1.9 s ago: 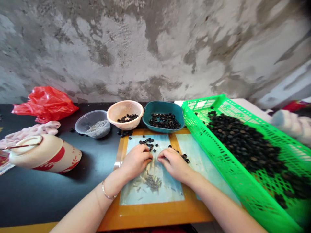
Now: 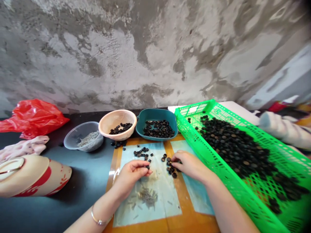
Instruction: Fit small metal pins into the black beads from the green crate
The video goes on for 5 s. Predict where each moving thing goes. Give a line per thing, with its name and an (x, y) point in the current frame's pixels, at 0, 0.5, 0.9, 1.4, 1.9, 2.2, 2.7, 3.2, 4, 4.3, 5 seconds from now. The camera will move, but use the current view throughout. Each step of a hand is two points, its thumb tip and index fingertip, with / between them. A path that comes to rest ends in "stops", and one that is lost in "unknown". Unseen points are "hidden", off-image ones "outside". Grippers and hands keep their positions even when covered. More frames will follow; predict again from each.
small black plastic insert: (148, 168) (148, 168) (150, 171) (152, 175) (152, 175) (152, 174) hidden hidden hidden hidden hidden
round black bead: hidden (166, 161) (158, 170) (155, 175) (155, 176) (154, 176) (152, 175) (151, 177) (151, 182) stops
left hand: (149, 168)/(148, 164) (150, 170)/(149, 165) (152, 175)/(150, 168) (151, 178)/(152, 174) (153, 178)/(152, 175) (153, 177)/(151, 172) (151, 169)/(150, 174) (152, 170)/(148, 177) (152, 172)/(147, 180) (153, 173)/(147, 182) (146, 169)/(151, 177)
right hand: (174, 163)/(172, 164) (168, 160)/(164, 158) (157, 174)/(158, 167) (154, 178)/(155, 174) (154, 180)/(155, 174) (152, 179)/(154, 174) (154, 178)/(154, 173) (154, 179)/(152, 175) (151, 183)/(148, 175) (149, 185)/(148, 180) (152, 185)/(152, 181)

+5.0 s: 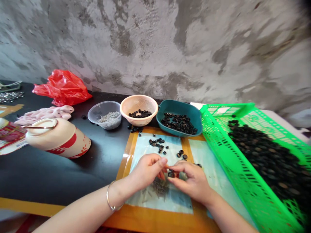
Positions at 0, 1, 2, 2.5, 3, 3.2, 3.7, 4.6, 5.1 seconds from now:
left hand: (168, 160)/(168, 169) (158, 151)/(159, 150) (158, 162)/(164, 161) (162, 164)/(166, 161) (163, 164)/(164, 159) (163, 165)/(164, 160) (164, 166)/(165, 162) (166, 166)/(167, 164) (165, 167)/(167, 169)
right hand: (169, 177)/(169, 174) (270, 153)/(233, 142) (164, 183)/(164, 185) (169, 175)/(168, 178) (168, 173)/(166, 176) (169, 172)/(167, 175) (170, 170)/(165, 168) (172, 164)/(168, 159) (169, 165)/(166, 159)

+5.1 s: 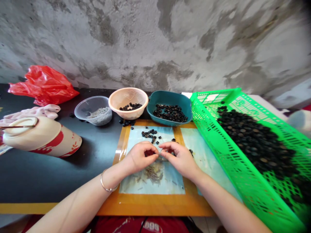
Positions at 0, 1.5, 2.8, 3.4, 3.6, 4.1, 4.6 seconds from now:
round black bead: hidden hidden (165, 152) (164, 154) (163, 152) (161, 155) (159, 156)
left hand: (157, 155)/(159, 156) (161, 154)/(159, 149) (161, 155)/(160, 150) (161, 155)/(160, 151) (161, 154)/(160, 152) (162, 150)/(159, 154) (160, 150)/(155, 157)
right hand: (161, 152)/(158, 147) (176, 148)/(174, 142) (163, 156)/(162, 150) (162, 157)/(163, 151) (161, 156)/(161, 151) (161, 158)/(161, 154) (161, 158)/(156, 152)

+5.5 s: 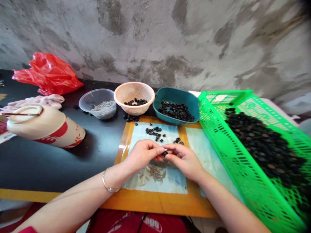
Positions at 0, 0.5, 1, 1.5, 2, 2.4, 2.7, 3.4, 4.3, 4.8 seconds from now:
round black bead: (165, 153) (166, 155) (166, 157) (166, 155) (169, 155) (170, 160) (169, 158) hidden hidden hidden
small black plastic insert: hidden hidden hidden hidden hidden hidden hidden (151, 143) (159, 149) hidden
left hand: (165, 149)/(164, 154) (168, 150)/(165, 158) (168, 150)/(167, 156) (166, 147)/(164, 158) (162, 145)/(166, 158) (177, 173)/(174, 159) (175, 169)/(173, 151) (153, 145)/(156, 143) (159, 151)/(162, 149) (165, 155)/(166, 151)
right hand: (166, 156)/(161, 148) (166, 156)/(162, 148) (168, 160)/(162, 149) (167, 159)/(162, 149) (166, 158)/(167, 155) (167, 162)/(171, 164) (167, 160)/(165, 157) (165, 151)/(162, 150) (163, 150)/(162, 149) (160, 149)/(160, 147)

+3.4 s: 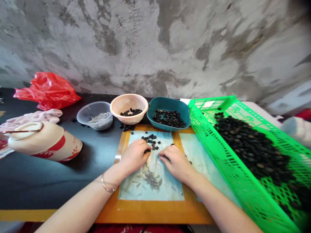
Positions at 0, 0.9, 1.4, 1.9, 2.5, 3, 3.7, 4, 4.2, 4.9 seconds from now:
small black plastic insert: (147, 151) (154, 156) hidden hidden (159, 155) (159, 156) (160, 159) (160, 159) hidden hidden
round black bead: hidden hidden hidden hidden hidden (172, 156) (163, 160) stops
left hand: (149, 153)/(152, 151) (154, 158)/(157, 156) (160, 162)/(162, 158) (160, 162)/(162, 159) (159, 156)/(161, 153) (161, 160)/(161, 153) (162, 164)/(159, 157) (162, 164)/(160, 157) (162, 165)/(160, 158) (161, 160)/(158, 161)

